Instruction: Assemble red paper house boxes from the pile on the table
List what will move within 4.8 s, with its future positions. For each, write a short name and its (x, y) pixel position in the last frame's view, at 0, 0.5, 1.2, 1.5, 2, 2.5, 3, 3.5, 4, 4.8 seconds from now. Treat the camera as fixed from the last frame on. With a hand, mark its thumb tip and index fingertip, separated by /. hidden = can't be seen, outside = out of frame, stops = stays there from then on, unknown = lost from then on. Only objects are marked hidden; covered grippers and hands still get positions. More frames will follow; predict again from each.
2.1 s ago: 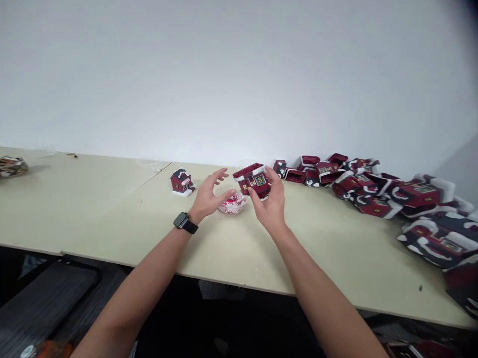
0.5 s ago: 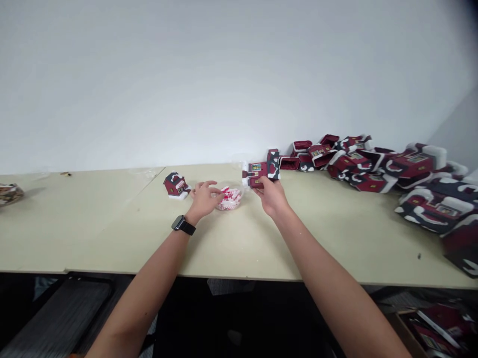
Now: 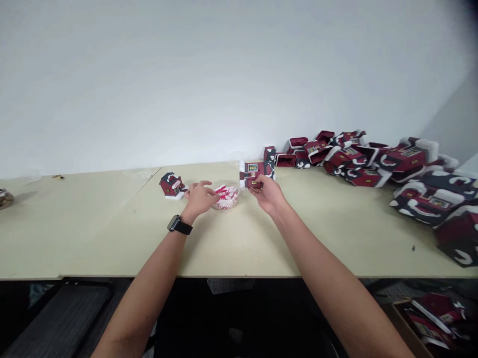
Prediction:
red paper house with dark snowy roof: (257, 174) (256, 173) (255, 174) (255, 173) (253, 173) (252, 174) (252, 174) (252, 175) (253, 174) (243, 173)
red and white striped awning piece: hidden hidden hidden hidden hidden hidden hidden (225, 193) (222, 183) (231, 173)
left hand: (221, 195)/(218, 200) (221, 193)/(220, 197) (223, 199)/(221, 199) (223, 197)/(222, 197) (223, 200)/(227, 201) (220, 199)/(220, 204) (222, 200)/(227, 199) (224, 199)/(226, 201) (219, 181)/(218, 185) (239, 177)/(231, 174)
right hand: (255, 181)/(256, 175) (254, 180)/(256, 173) (253, 180)/(255, 174) (254, 180)/(255, 173) (253, 179)/(255, 173) (253, 180)/(255, 174) (253, 181)/(255, 174) (253, 180)/(256, 173) (254, 179)/(257, 172) (238, 182)/(250, 164)

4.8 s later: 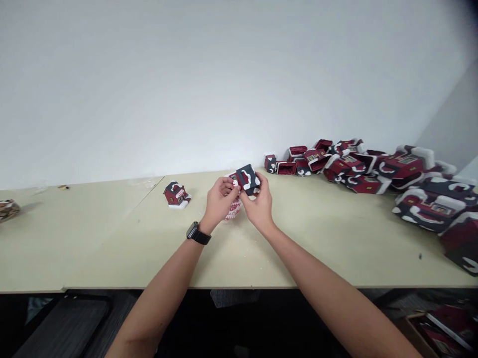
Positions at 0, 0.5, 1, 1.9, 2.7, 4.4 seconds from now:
red paper house with dark snowy roof: (246, 182) (241, 185) (241, 185) (241, 185) (232, 189) (56, 229)
red and white striped awning piece: (234, 182) (231, 185) (231, 185) (231, 187) (228, 193) (60, 229)
left hand: (242, 186)/(234, 183) (236, 182)/(229, 182) (236, 182)/(228, 182) (237, 181)/(230, 186) (236, 185)/(237, 183) (101, 199)/(89, 214)
right hand: (241, 190)/(252, 173) (239, 194)/(247, 175) (238, 194)/(246, 176) (240, 193)/(247, 174) (234, 191)/(237, 182) (243, 189)/(245, 177)

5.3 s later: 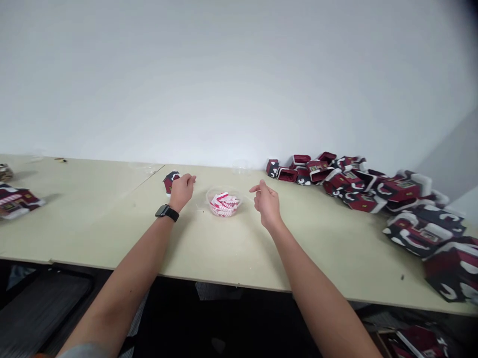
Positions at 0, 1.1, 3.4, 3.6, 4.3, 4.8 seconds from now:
red paper house with dark snowy roof: (453, 272) (453, 272) (409, 268) (363, 251) (226, 178) (215, 175)
left hand: (193, 178)/(193, 184) (198, 183)/(203, 182) (201, 186)/(206, 186) (201, 185)/(207, 186) (227, 194)/(222, 171) (220, 183)/(214, 171)

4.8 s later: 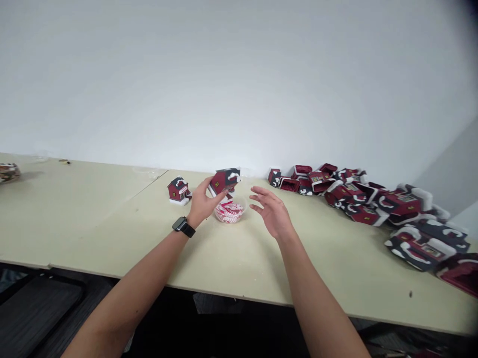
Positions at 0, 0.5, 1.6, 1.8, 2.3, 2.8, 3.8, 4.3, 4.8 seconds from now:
red paper house with dark snowy roof: (225, 183) (254, 193) (264, 193) (264, 193) (252, 194) (248, 196) (246, 197) stops
red and white striped awning piece: hidden hidden hidden (225, 203) (241, 190) (239, 192) (243, 191) (242, 193) (241, 196)
left hand: (226, 190)/(220, 178) (227, 190)/(231, 190) (223, 207)/(219, 209) (224, 202)/(219, 204) (234, 191)/(233, 190) (233, 196)/(236, 193) (233, 195)/(241, 192) (230, 195)/(241, 193) (234, 192)/(229, 182)
right hand: (255, 195)/(253, 187) (251, 195)/(258, 189) (259, 191)/(266, 192) (259, 192)/(266, 192) (249, 192)/(254, 195) (246, 195)/(251, 195) (243, 196)/(247, 195) stops

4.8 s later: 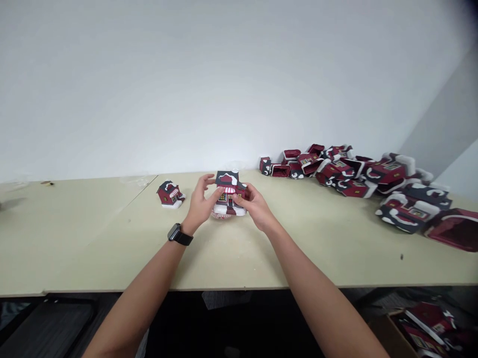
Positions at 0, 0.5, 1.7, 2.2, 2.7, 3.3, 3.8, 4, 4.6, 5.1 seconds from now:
red and white striped awning piece: (230, 191) (227, 197) (227, 196) (227, 195) (224, 195) (221, 194) (223, 196) (224, 196) (225, 197) (222, 191)
left hand: (223, 188)/(217, 179) (228, 192)/(227, 189) (226, 192)/(226, 188) (223, 189)/(224, 188) (221, 188)/(221, 192) (218, 187)/(218, 194) (219, 189)/(221, 194) (219, 190)/(221, 195) (220, 190)/(221, 195) (214, 187)/(216, 189)
right hand: (232, 194)/(235, 189) (229, 194)/(233, 190) (228, 195)/(233, 192) (239, 200)/(233, 190) (240, 199)/(232, 190) (241, 198)/(232, 190) (243, 200)/(233, 190) (243, 201)/(233, 191) (243, 203)/(233, 191) (239, 193)/(235, 187)

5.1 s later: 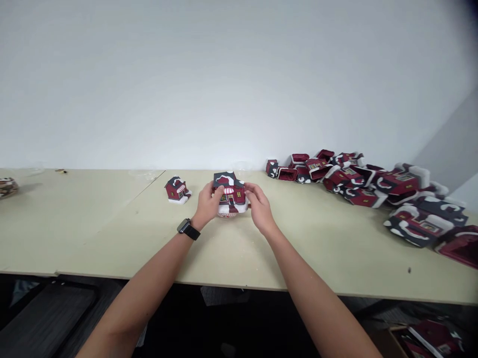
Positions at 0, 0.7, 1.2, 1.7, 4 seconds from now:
red paper house with dark snowy roof: (230, 194) (226, 191) (227, 194) (227, 195) (54, 215)
red and white striped awning piece: (229, 190) (227, 189) (228, 191) (226, 193) (61, 215)
left hand: (221, 185)/(223, 187) (222, 185)/(220, 184) (223, 189)/(222, 182) (229, 196)/(224, 188) (80, 217)/(65, 225)
right hand: (246, 193)/(242, 187) (236, 202)/(232, 191) (238, 206)/(233, 192) (238, 205)/(234, 188) (241, 202)/(244, 191)

